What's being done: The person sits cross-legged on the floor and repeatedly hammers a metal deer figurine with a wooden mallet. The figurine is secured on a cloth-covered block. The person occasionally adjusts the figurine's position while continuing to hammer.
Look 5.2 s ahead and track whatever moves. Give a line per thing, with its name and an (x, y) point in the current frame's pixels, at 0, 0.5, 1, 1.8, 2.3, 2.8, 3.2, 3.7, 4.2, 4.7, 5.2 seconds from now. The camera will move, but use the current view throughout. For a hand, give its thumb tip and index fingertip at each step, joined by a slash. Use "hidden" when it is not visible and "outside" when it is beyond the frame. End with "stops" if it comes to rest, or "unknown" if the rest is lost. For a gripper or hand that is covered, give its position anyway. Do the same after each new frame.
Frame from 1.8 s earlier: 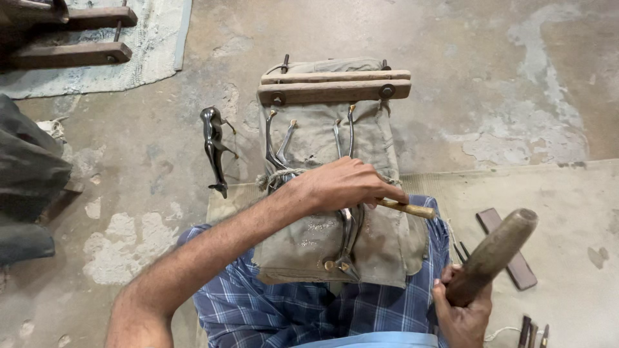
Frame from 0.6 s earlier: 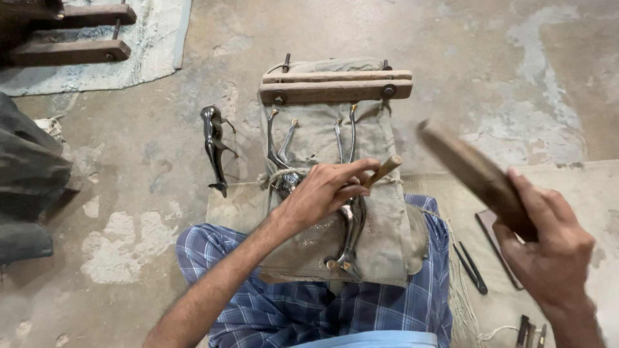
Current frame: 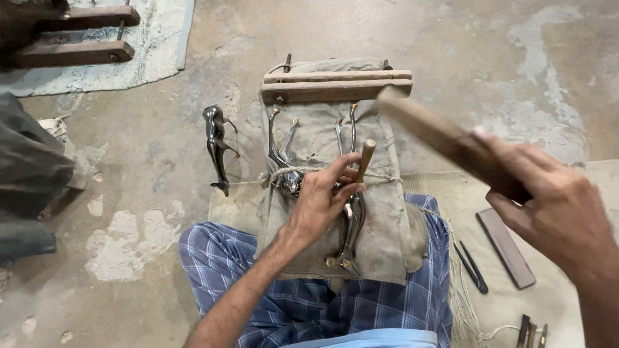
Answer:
wooden mallet stick: (471, 154) (481, 178) (451, 224) (468, 196) (477, 178) (480, 159) (481, 157) (480, 162) (478, 207) (476, 161) (471, 188)
thin brass-colored chisel: (363, 168) (369, 171) (390, 177) (388, 179) (376, 173) (362, 171) (361, 173) (357, 173) (373, 169) (380, 171) (386, 172)
left hand: (362, 187)/(360, 158) (365, 190)/(367, 161) (376, 191)/(394, 163) (372, 194)/(390, 169) (367, 191)/(377, 162) (364, 191)/(360, 161) (362, 193)/(359, 163) (363, 195)/(354, 163) (369, 192)/(373, 159) (374, 191)/(380, 161) (377, 192)/(385, 163)
right hand: (487, 193)/(473, 141) (495, 201)/(485, 148) (456, 250)/(458, 207) (472, 226)/(489, 183) (478, 201)/(487, 157) (485, 177)/(471, 134) (489, 178)/(480, 129) (487, 191)/(471, 141) (483, 225)/(461, 183) (492, 204)/(485, 157) (478, 213)/(484, 168)

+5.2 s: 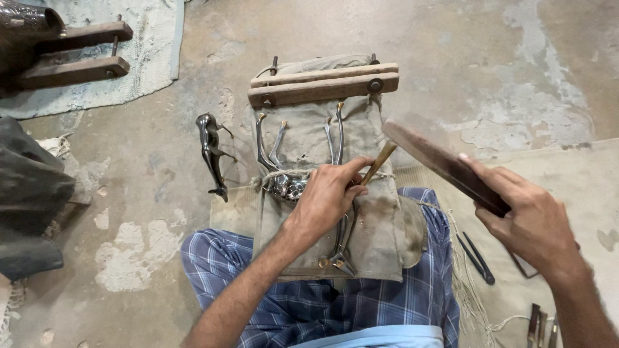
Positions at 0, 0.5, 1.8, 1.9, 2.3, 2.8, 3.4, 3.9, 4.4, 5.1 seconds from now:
wooden mallet stick: (464, 180) (461, 189) (496, 266) (449, 243) (495, 257) (448, 229) (485, 237) (465, 208) (463, 155) (458, 138)
thin brass-colored chisel: (374, 168) (378, 174) (389, 215) (388, 213) (380, 189) (382, 203) (385, 207) (376, 190) (365, 173) (348, 167)
left hand: (367, 189)/(373, 160) (365, 195)/(377, 166) (369, 212)/(398, 203) (369, 208)/(396, 200) (362, 202)/(388, 177) (362, 205)/(391, 189) (361, 205)/(393, 195) (360, 202)/(381, 181) (354, 194)/(364, 163) (351, 190)/(347, 160)
right hand: (474, 204)/(476, 158) (470, 218)/(476, 167) (450, 262)/(482, 242) (447, 263)/(474, 236) (426, 260)/(435, 251) (445, 248)/(463, 232) (443, 249)/(459, 238) (454, 235)/(468, 207) (471, 193)/(478, 141) (469, 161)/(445, 114)

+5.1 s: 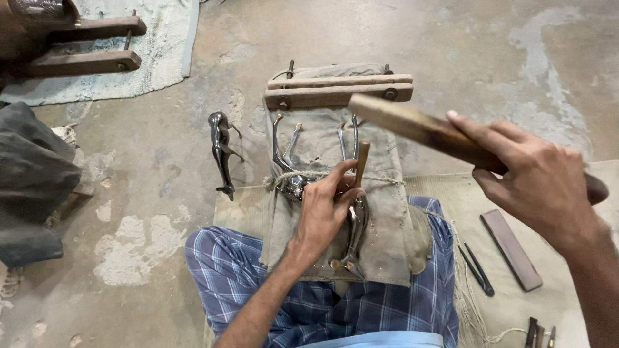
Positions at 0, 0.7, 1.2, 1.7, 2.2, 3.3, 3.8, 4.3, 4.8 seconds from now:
wooden mallet stick: (469, 147) (478, 158) (466, 184) (474, 194) (471, 213) (507, 276) (472, 226) (461, 205) (461, 217)
thin brass-colored chisel: (360, 170) (361, 172) (383, 179) (390, 187) (392, 199) (371, 154) (379, 161) (386, 176) (386, 182)
left hand: (362, 192)/(359, 163) (366, 194)/(362, 163) (373, 200)/(385, 169) (374, 203)/(393, 176) (374, 210)/(401, 190) (361, 174)/(374, 149) (365, 180)/(380, 154) (367, 188)/(392, 168) (366, 191)/(391, 176)
right hand: (478, 170)/(458, 123) (489, 179)/(463, 136) (467, 210)/(471, 172) (475, 218)/(483, 197) (475, 230)/(489, 207) (456, 265)/(474, 259) (443, 248)/(451, 236) (449, 235)/(472, 207) (463, 236)/(490, 199)

